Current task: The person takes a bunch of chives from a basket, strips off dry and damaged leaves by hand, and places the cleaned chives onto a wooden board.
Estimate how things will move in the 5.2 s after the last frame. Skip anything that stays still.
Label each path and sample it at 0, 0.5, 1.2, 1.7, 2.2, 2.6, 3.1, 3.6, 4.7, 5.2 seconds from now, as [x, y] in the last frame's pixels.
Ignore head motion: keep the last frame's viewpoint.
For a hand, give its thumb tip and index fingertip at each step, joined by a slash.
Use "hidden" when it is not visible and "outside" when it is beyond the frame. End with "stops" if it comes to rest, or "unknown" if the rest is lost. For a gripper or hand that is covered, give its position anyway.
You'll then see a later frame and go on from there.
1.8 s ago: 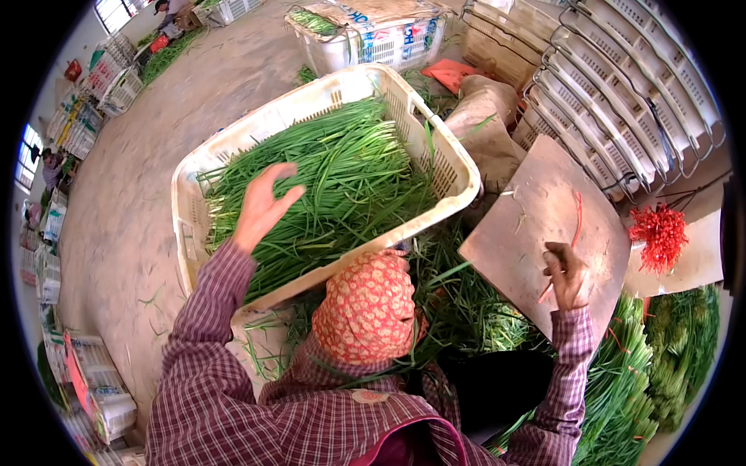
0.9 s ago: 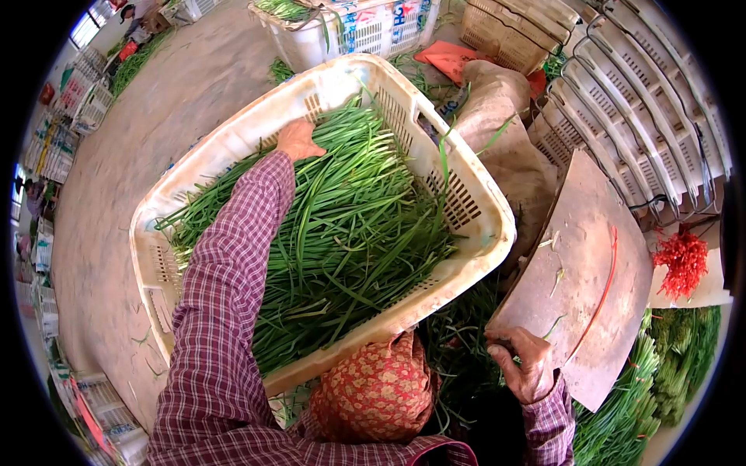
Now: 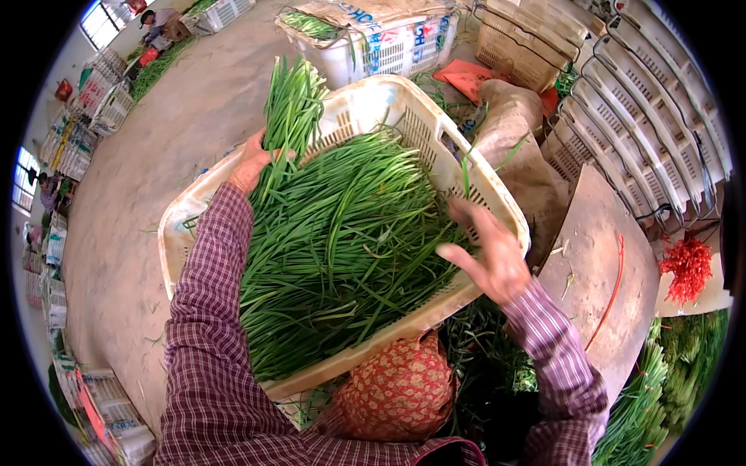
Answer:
bunch of green chives: [286, 134] [189, 72] hidden outside [471, 464] [467, 465] [434, 438] [420, 425] [472, 443] [474, 440]
left hand: [292, 151]/[286, 127] [156, 65]/[219, 4] outside outside outside/[417, 456] outside/[401, 465] outside/[373, 450] outside/[366, 429] [414, 446]/[445, 424] [415, 436]/[452, 422]
right hand: [441, 250]/[460, 202] [217, 237]/[304, 63] outside outside/[633, 438] [593, 426]/[624, 373] [595, 411]/[584, 398] [550, 464]/[572, 453] [585, 432]/[611, 393] [554, 459]/[586, 435] [574, 396]/[582, 392]

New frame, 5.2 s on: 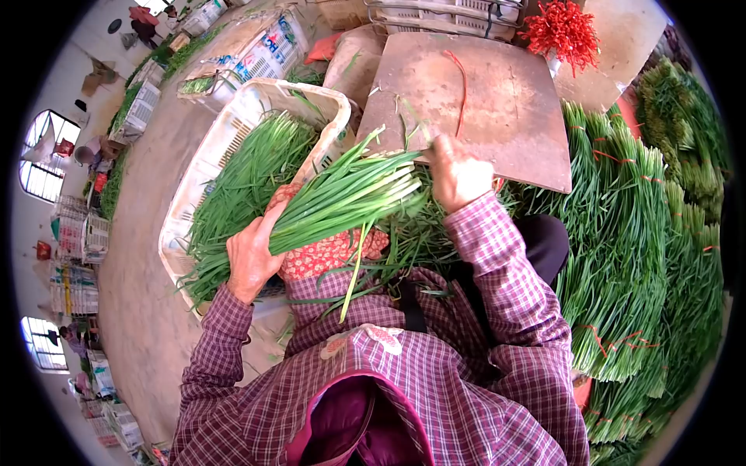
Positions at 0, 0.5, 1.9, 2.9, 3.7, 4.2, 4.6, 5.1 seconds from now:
bunch of green chives: [315, 212] [319, 214] [317, 208] [297, 197] [297, 197] [295, 193] stops
left hand: [289, 241]/[283, 200] [286, 244]/[284, 202] [289, 238]/[277, 200] [283, 243]/[267, 201] [280, 240]/[271, 205] stops
right hand: [425, 152]/[437, 147] [495, 158]/[504, 150] [394, 201]/[416, 188] [464, 202]/[465, 202] [429, 171]/[437, 203] [347, 174]/[360, 154] [453, 153]/[461, 147] [332, 158]/[330, 144]

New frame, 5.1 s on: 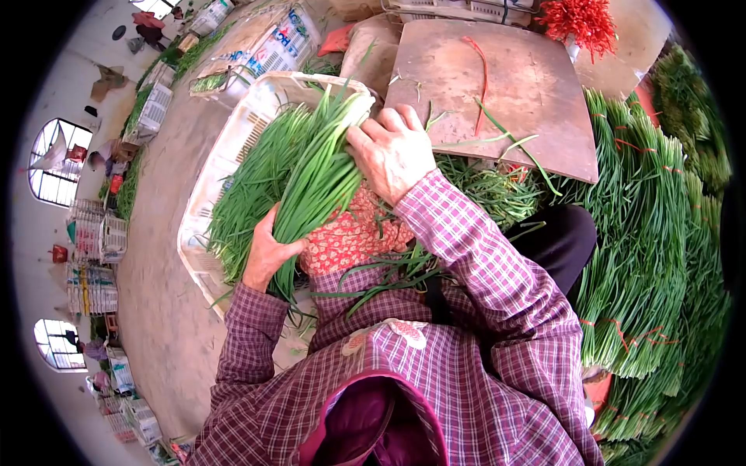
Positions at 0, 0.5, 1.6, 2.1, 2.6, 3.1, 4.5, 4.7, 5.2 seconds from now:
bunch of green chives: [312, 189] [313, 191] [306, 190] [287, 200] [299, 199] [275, 209] [286, 206] [278, 206] [301, 195]
left hand: [305, 242]/[298, 201] [309, 238]/[297, 204] [309, 247]/[301, 212] [295, 250]/[303, 227] [298, 269]/[316, 238] [277, 269]/[301, 237] [289, 272]/[309, 248] [282, 268]/[305, 237] [296, 279]/[331, 239]
right hand: [357, 150]/[354, 135] [368, 169]/[378, 148] [369, 177]/[381, 168] [463, 160]/[471, 163] [346, 146]/[367, 147] [520, 136]/[527, 131] [421, 134]/[408, 126] [477, 138]/[494, 126] [426, 119]/[411, 107]

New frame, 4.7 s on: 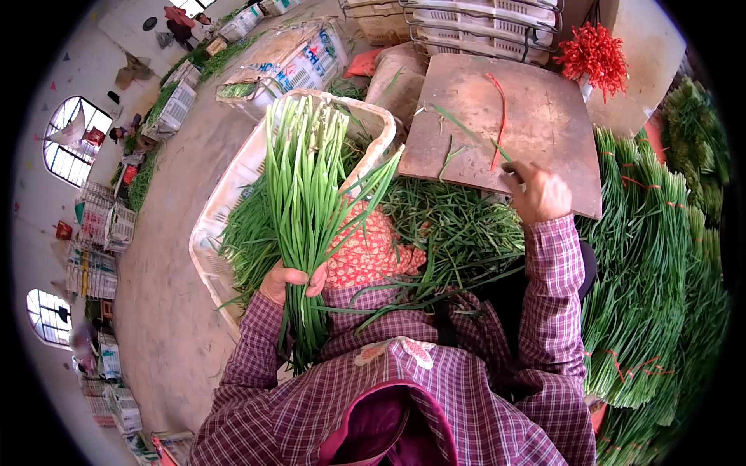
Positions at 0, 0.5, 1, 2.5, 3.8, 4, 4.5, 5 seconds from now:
bunch of green chives: [305, 219] [331, 211] [332, 215] [407, 235] [411, 238] stops
left hand: [304, 278]/[327, 251] [319, 289]/[355, 255] [320, 294]/[350, 266] [391, 231]/[398, 185] [432, 215]/[421, 181] [433, 214]/[422, 185] [433, 222]/[420, 187] [425, 207]/[423, 185]
right hand: [494, 174]/[510, 163] [453, 155]/[438, 141] [490, 139]/[453, 133] [452, 157]/[430, 147] [440, 169]/[435, 152] stops

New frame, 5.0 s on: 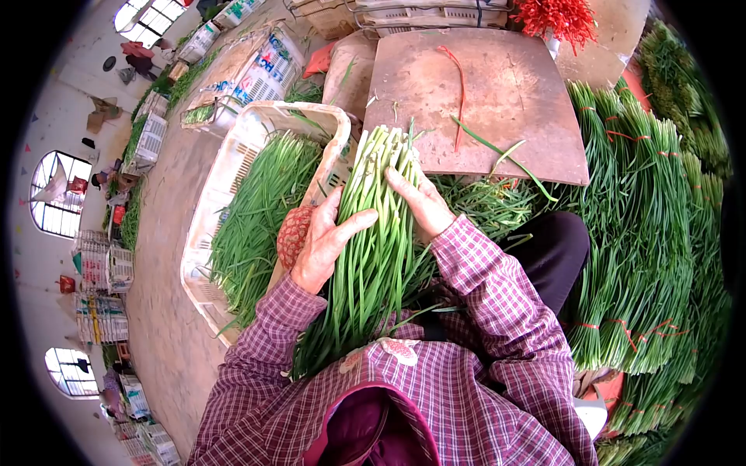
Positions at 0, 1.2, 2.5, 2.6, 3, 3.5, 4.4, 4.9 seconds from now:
bunch of green chives: [371, 247] [365, 249] [287, 257] [280, 256] [297, 277] [299, 275] [302, 261] [301, 261]
left hand: [374, 213]/[372, 187] [378, 211]/[366, 164] [127, 183]/[135, 167] [174, 173]/[184, 148] [234, 211]/[272, 167] [252, 230]/[291, 196] [260, 224]/[301, 181] [262, 222]/[299, 194]
right hand: [386, 172]/[383, 149] [380, 179]/[380, 149] [368, 76]/[371, 39] [274, 120]/[279, 84] [224, 196]/[249, 116] [262, 226]/[245, 195] [248, 179]/[258, 171] [244, 181]/[234, 164]

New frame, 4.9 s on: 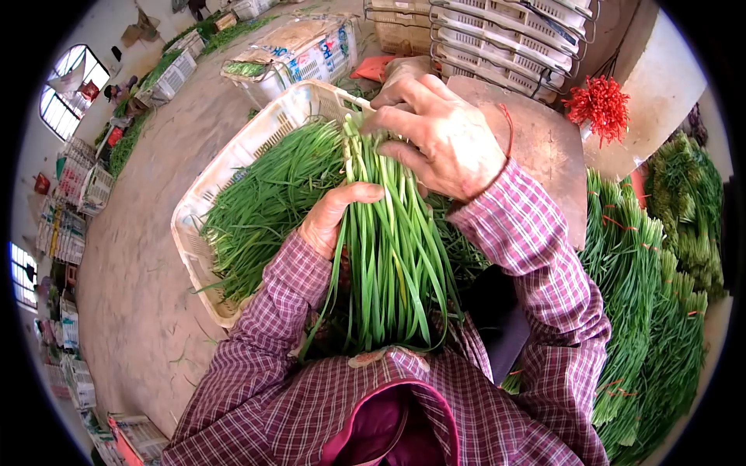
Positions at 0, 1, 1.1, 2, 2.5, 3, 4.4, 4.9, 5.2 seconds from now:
bunch of green chives: [387, 235] [378, 237] [378, 237] [385, 236] [401, 236] [409, 240] [420, 241] stops
left hand: [372, 187]/[401, 178] [360, 186]/[394, 158] [360, 185]/[392, 160] [372, 196]/[394, 182] [407, 202]/[413, 182] [432, 210]/[424, 175] [440, 209]/[440, 193] [437, 209]/[437, 195] [443, 215]/[442, 198]
right hand: [387, 145]/[385, 125] [412, 215]/[430, 207] [422, 213]/[433, 205] [392, 185]/[404, 144] [384, 179]/[407, 104] [390, 154]/[404, 123] [398, 168]/[413, 146] [400, 170]/[418, 145] [415, 146]/[425, 152]

